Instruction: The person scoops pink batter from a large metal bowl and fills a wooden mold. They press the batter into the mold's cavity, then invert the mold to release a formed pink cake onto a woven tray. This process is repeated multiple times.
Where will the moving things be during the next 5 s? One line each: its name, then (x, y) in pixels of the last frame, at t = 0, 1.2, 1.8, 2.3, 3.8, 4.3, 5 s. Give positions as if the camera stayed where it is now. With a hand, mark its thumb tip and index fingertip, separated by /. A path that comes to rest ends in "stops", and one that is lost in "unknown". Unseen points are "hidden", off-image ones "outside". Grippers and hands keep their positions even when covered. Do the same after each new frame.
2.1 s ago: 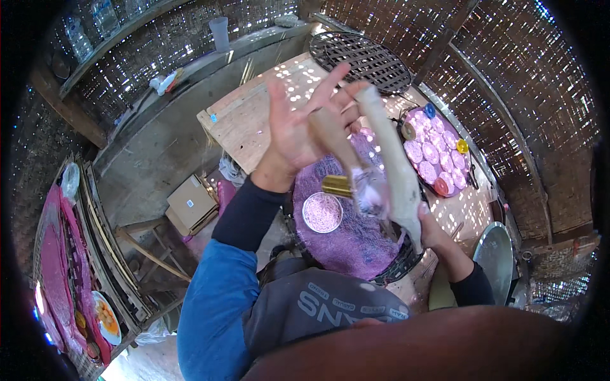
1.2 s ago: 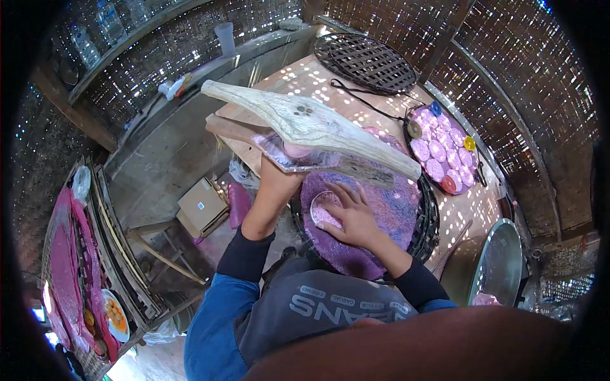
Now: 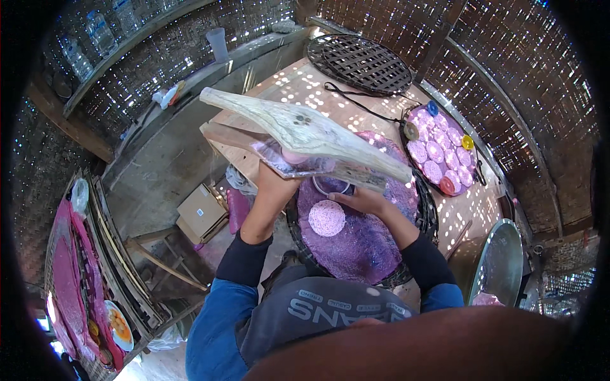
pale wooden press handle with plunger: (303, 130) (353, 152) (369, 158) (342, 153) (235, 137) (239, 139) (414, 225)
wooden press mold with brass cylinder: (294, 166) (332, 163) (347, 171) (320, 159) (225, 169) (228, 172) (381, 196)
white shaping ring: (332, 181) (330, 178) (330, 178) (330, 178) (331, 178) (374, 219) (362, 256)
left hand: (315, 167)/(303, 143) (281, 87)/(293, 98) (294, 99)/(305, 109) (274, 92)/(280, 102) (266, 154)/(260, 147) (269, 155)/(264, 151) (452, 255)/(466, 221)
right hand: (333, 198)/(335, 169) (377, 162)/(363, 189) (390, 161)/(384, 191) (364, 155)/(378, 192) (328, 196)/(336, 150) (366, 237)/(378, 189) (500, 193)/(488, 181)

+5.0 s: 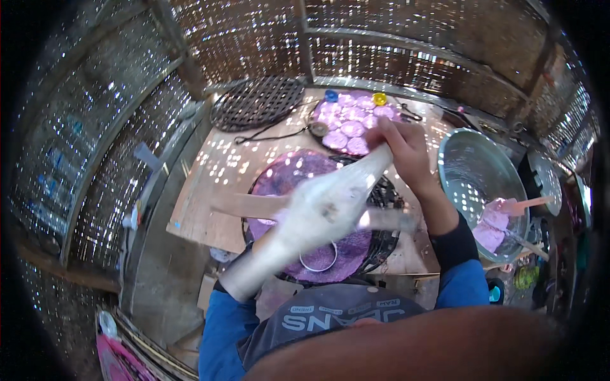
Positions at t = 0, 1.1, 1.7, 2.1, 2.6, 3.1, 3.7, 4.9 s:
pale wooden press handle with plunger: (324, 208) (470, 197) (428, 162) (325, 182) (331, 190) (337, 191) (343, 190) (344, 187)
wooden press mold with brass cylinder: (272, 208) (314, 233) (349, 223) (253, 186) (259, 193) (264, 192) (268, 192) (270, 197)
left hand: (371, 207)/(369, 169) (330, 230)/(330, 215) (373, 226)/(371, 201) (276, 181)/(271, 164) (280, 191)/(276, 171) (288, 194)/(280, 179) (294, 196)/(286, 179) (291, 178)/(284, 183)
right hand: (378, 122)/(366, 122) (517, 162)/(527, 154) (478, 152)/(472, 158) (360, 218)/(360, 222) (380, 194)/(363, 174) (388, 188)/(375, 170) (393, 196)/(379, 175) (388, 190)/(387, 183)

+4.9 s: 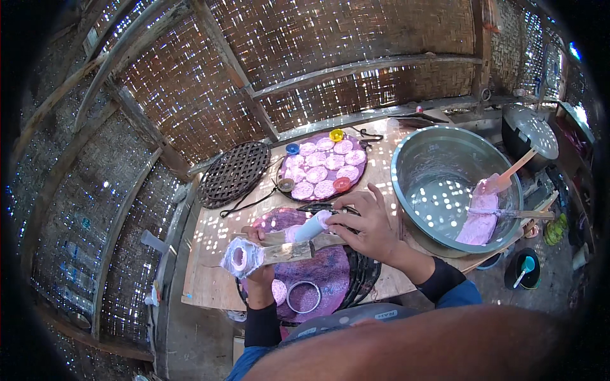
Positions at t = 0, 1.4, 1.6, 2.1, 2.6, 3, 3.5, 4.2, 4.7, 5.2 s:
pale wooden press handle with plunger: (305, 233) (363, 116) (421, 146) (432, 172) (427, 169) (424, 175) (428, 175) (441, 160) (446, 161) (438, 126)
wooden press mold with brass cylinder: (243, 256) (300, 166) (391, 181) (427, 205) (439, 195) (435, 199) (430, 198) (447, 180) (470, 181) (460, 143)
metal spatula with brown wooden handle: (521, 214) (500, 211) (509, 199) (508, 206) (504, 170) (502, 177) (504, 205) (525, 189) (509, 171) (532, 172)
left hand: (257, 238)/(252, 243) (322, 174)/(320, 160) (401, 179)/(392, 162) (438, 210)/(437, 188) (436, 179)/(420, 175) (437, 198)/(425, 178) (438, 197)/(434, 183) (450, 177)/(444, 167) (469, 182)/(466, 170) (470, 151)/(462, 134)
right hand: (338, 228)/(333, 222) (510, 216)/(508, 213) (514, 212)/(509, 206) (515, 219)/(512, 215) (487, 201)/(481, 195) (489, 213)/(490, 212) (480, 240)/(480, 239) (535, 206)/(530, 194) (498, 198)/(496, 191) (530, 193)/(530, 184)

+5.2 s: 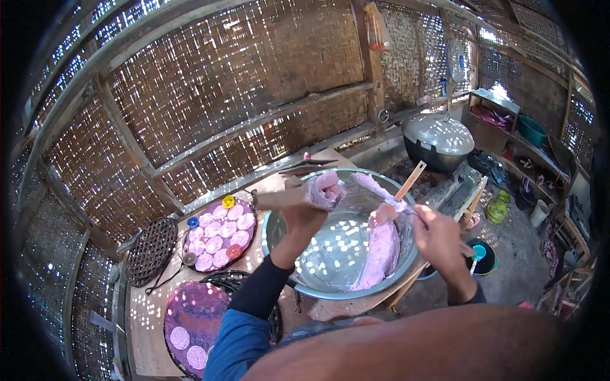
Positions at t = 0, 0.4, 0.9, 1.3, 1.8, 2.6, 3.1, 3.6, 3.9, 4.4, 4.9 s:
pale wooden press handle with plunger: (294, 183) (277, 202) (250, 232) (221, 312) (254, 319) (195, 324) (187, 329) (199, 338) (203, 337) (204, 334) (200, 346)
wooden press mold with brass cylinder: (322, 192) (311, 202) (175, 214) (150, 280) (170, 315) (199, 342) (192, 352) (202, 357) (208, 356) (205, 350) (200, 361)
metal spatula with brown wooden handle: (398, 205) (355, 233) (433, 224) (419, 230) stops
left hand: (336, 196)/(324, 182) (329, 205)/(320, 195) (191, 216)/(187, 201) (157, 291)/(157, 267) (180, 315)/(177, 311) (214, 351)/(203, 330) (122, 342)/(129, 311) (144, 348)/(150, 345) (154, 348)/(158, 345) (153, 340)/(157, 339) (151, 350)/(155, 346)
right hand: (416, 219)/(415, 208) (370, 241)/(368, 231) (396, 223)/(399, 224) (273, 270)/(255, 285) (253, 309)/(234, 310) (207, 349)/(199, 319) (204, 310)/(222, 332) (216, 325)/(234, 339) (212, 326)/(232, 339) (214, 323)/(248, 327) (209, 336)/(244, 344)

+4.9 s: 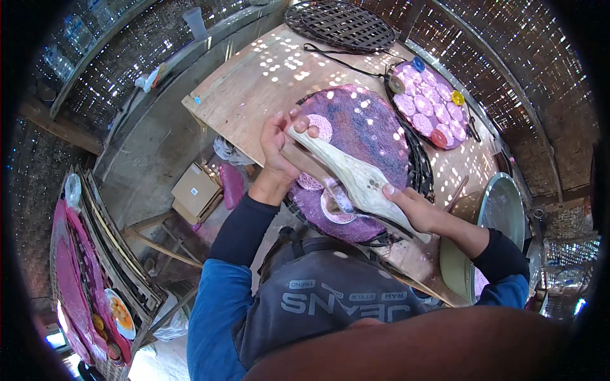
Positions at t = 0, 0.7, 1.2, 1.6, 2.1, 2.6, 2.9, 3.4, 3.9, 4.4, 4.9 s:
pale wooden press handle with plunger: (362, 183) (389, 183) (401, 172) (364, 143) (361, 143) (364, 149) (364, 148) (363, 145) (361, 142) stops
wooden press mold with brass cylinder: (335, 190) (361, 186) (365, 175) (339, 168) stops
left hand: (280, 112)/(294, 114) (307, 91)/(342, 89) (385, 205)/(398, 161) (362, 180)/(359, 160) (361, 184)/(359, 159) (361, 188)/(360, 159) (365, 188)/(363, 156) (365, 185)/(362, 154) stops
right hand: (386, 187)/(385, 221) (407, 194)/(405, 218) (439, 187)/(398, 194) (364, 215)/(367, 191) (365, 214)/(367, 197) (364, 215)/(365, 199) (365, 213)/(365, 197) (367, 216)/(366, 190) (370, 209)/(368, 186) (369, 217)/(369, 191) (368, 214)/(365, 202)

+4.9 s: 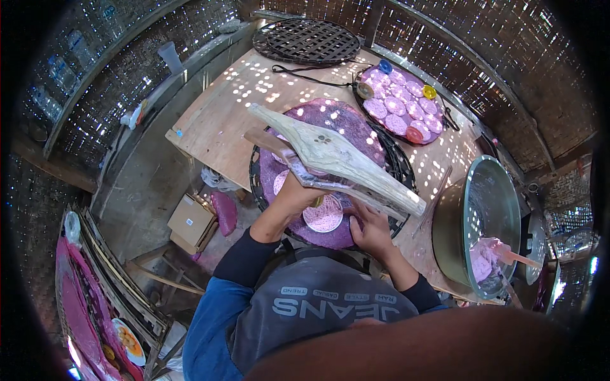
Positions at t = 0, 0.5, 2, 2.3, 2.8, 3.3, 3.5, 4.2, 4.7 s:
pale wooden press handle with plunger: (329, 151) (327, 150) (325, 148) (323, 146) (321, 147) (322, 147) (322, 147) (319, 145) (313, 141)
wooden press mold with brass cylinder: (313, 179) (312, 178) (310, 176) (310, 175) (308, 175) (308, 175) (308, 175) (304, 173) (298, 171)
left hand: (337, 190)/(331, 162) (335, 188)/(330, 162) (332, 187)/(330, 162) (332, 183)/(328, 163) (330, 184)/(326, 161) (331, 184)/(326, 161) (330, 186)/(325, 160) (327, 184)/(321, 155) (324, 180)/(318, 155)
right hand: (352, 219)/(348, 209) (354, 222)/(350, 196) (345, 209)/(345, 192) (348, 210)/(343, 193) (350, 207)/(342, 192) (353, 214)/(344, 195) (355, 215)/(342, 195) (327, 232)/(334, 188) (325, 236)/(330, 187)

